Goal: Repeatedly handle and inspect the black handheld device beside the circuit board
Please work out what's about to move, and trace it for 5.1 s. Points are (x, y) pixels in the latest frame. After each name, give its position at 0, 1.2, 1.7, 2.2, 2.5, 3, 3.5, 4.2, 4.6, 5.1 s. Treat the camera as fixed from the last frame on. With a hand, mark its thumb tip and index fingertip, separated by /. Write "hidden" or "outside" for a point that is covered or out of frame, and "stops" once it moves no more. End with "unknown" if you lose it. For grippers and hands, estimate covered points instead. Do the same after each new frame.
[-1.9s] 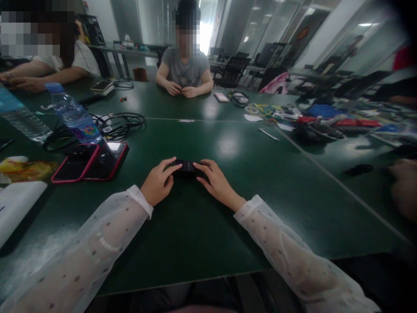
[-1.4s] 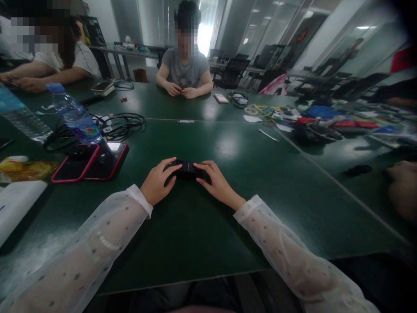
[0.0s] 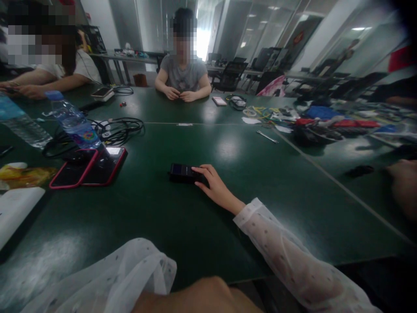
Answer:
black plastic device cover: (188, 174) (187, 173) (187, 173) (187, 174) (187, 174) (187, 174) (187, 174) (233, 150) (234, 155) (233, 155)
right hand: (198, 183)/(193, 168) (198, 182)/(192, 168) (198, 183)/(193, 169) (197, 185)/(196, 165) (196, 186)/(196, 163) (197, 185)/(195, 165) (196, 184)/(195, 167) (233, 158)/(243, 149) (232, 161)/(245, 155) (230, 163)/(243, 151)

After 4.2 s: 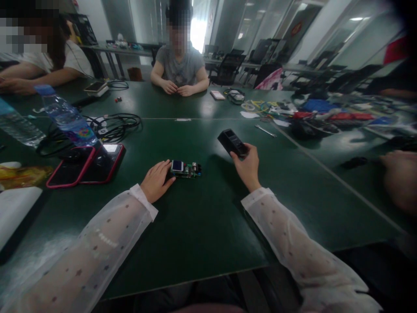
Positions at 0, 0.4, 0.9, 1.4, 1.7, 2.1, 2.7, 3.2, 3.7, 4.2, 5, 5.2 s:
black plastic device cover: (233, 144) (234, 149) (232, 150) (233, 149) (226, 146) (194, 161) (187, 170) stops
left hand: (174, 177)/(173, 164) (174, 177)/(173, 164) (175, 177)/(173, 164) (174, 177)/(173, 164) (174, 177)/(173, 164) (174, 178)/(173, 164) (178, 182)/(170, 155) stops
right hand: (233, 153)/(243, 144) (232, 156)/(244, 149) (229, 157)/(243, 145) (232, 157)/(240, 146) (226, 156)/(234, 142) (203, 172)/(203, 154) (196, 181)/(192, 164) stops

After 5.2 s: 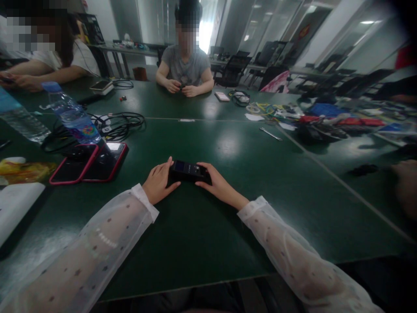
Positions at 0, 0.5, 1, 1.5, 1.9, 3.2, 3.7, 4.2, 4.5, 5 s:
black plastic device cover: (190, 171) (190, 171) (190, 172) (199, 161) (243, 148) (238, 152) (235, 151) (194, 163) (195, 162) (190, 172)
left hand: (180, 182)/(173, 157) (180, 181)/(174, 162) (180, 182)/(174, 162) (179, 182)/(175, 163) (180, 182)/(177, 165) (180, 182)/(177, 165) (180, 181)/(177, 166) (179, 182)/(176, 167) (179, 182)/(176, 168) (179, 182)/(174, 158)
right hand: (198, 184)/(197, 164) (197, 184)/(197, 165) (198, 184)/(198, 165) (206, 174)/(209, 157) (240, 156)/(253, 148) (236, 159)/(250, 151) (236, 157)/(245, 149) (204, 174)/(206, 156) (204, 173)/(206, 155) (199, 183)/(199, 164)

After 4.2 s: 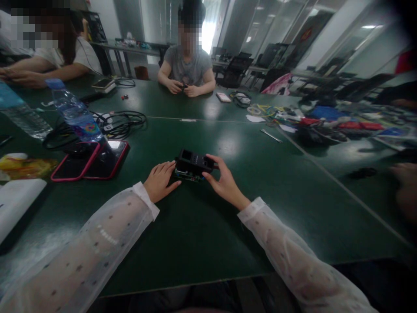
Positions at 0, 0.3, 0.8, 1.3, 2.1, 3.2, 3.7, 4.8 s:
black plastic device cover: (195, 163) (196, 162) (191, 171) (191, 171) (191, 171) (200, 160) (230, 152) (230, 155)
left hand: (180, 181)/(177, 166) (180, 181)/(177, 167) (180, 181)/(175, 157) (179, 181)/(177, 156) (180, 181)/(177, 156) (180, 181)/(175, 159) (178, 178)/(176, 161) (179, 179)/(177, 164)
right hand: (205, 174)/(207, 156) (205, 173)/(208, 155) (200, 182)/(200, 164) (200, 183)/(200, 164) (200, 183)/(199, 163) (210, 172)/(213, 156) (230, 158)/(240, 150) (228, 162)/(238, 156)

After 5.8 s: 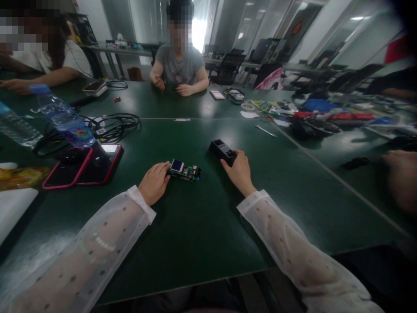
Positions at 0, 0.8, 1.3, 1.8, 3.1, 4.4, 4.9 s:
black plastic device cover: (223, 152) (214, 149) (188, 169) stops
right hand: (223, 160)/(233, 151) (217, 160)/(224, 146) (197, 181)/(195, 161) (195, 183)/(193, 164) stops

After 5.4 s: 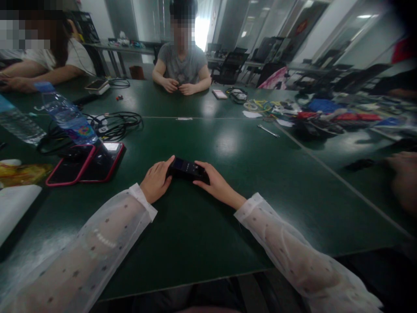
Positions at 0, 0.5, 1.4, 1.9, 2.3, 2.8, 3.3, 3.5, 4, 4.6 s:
black plastic device cover: (188, 170) (188, 170) (192, 167) (239, 140) (237, 149) stops
left hand: (170, 176)/(173, 156) (170, 176)/(172, 158) (171, 175)/(172, 162) (171, 176)/(174, 168) stops
right hand: (196, 183)/(195, 162) (196, 183)/(195, 162) (198, 178)/(199, 159) (238, 151)/(251, 138) (237, 157)/(248, 149) stops

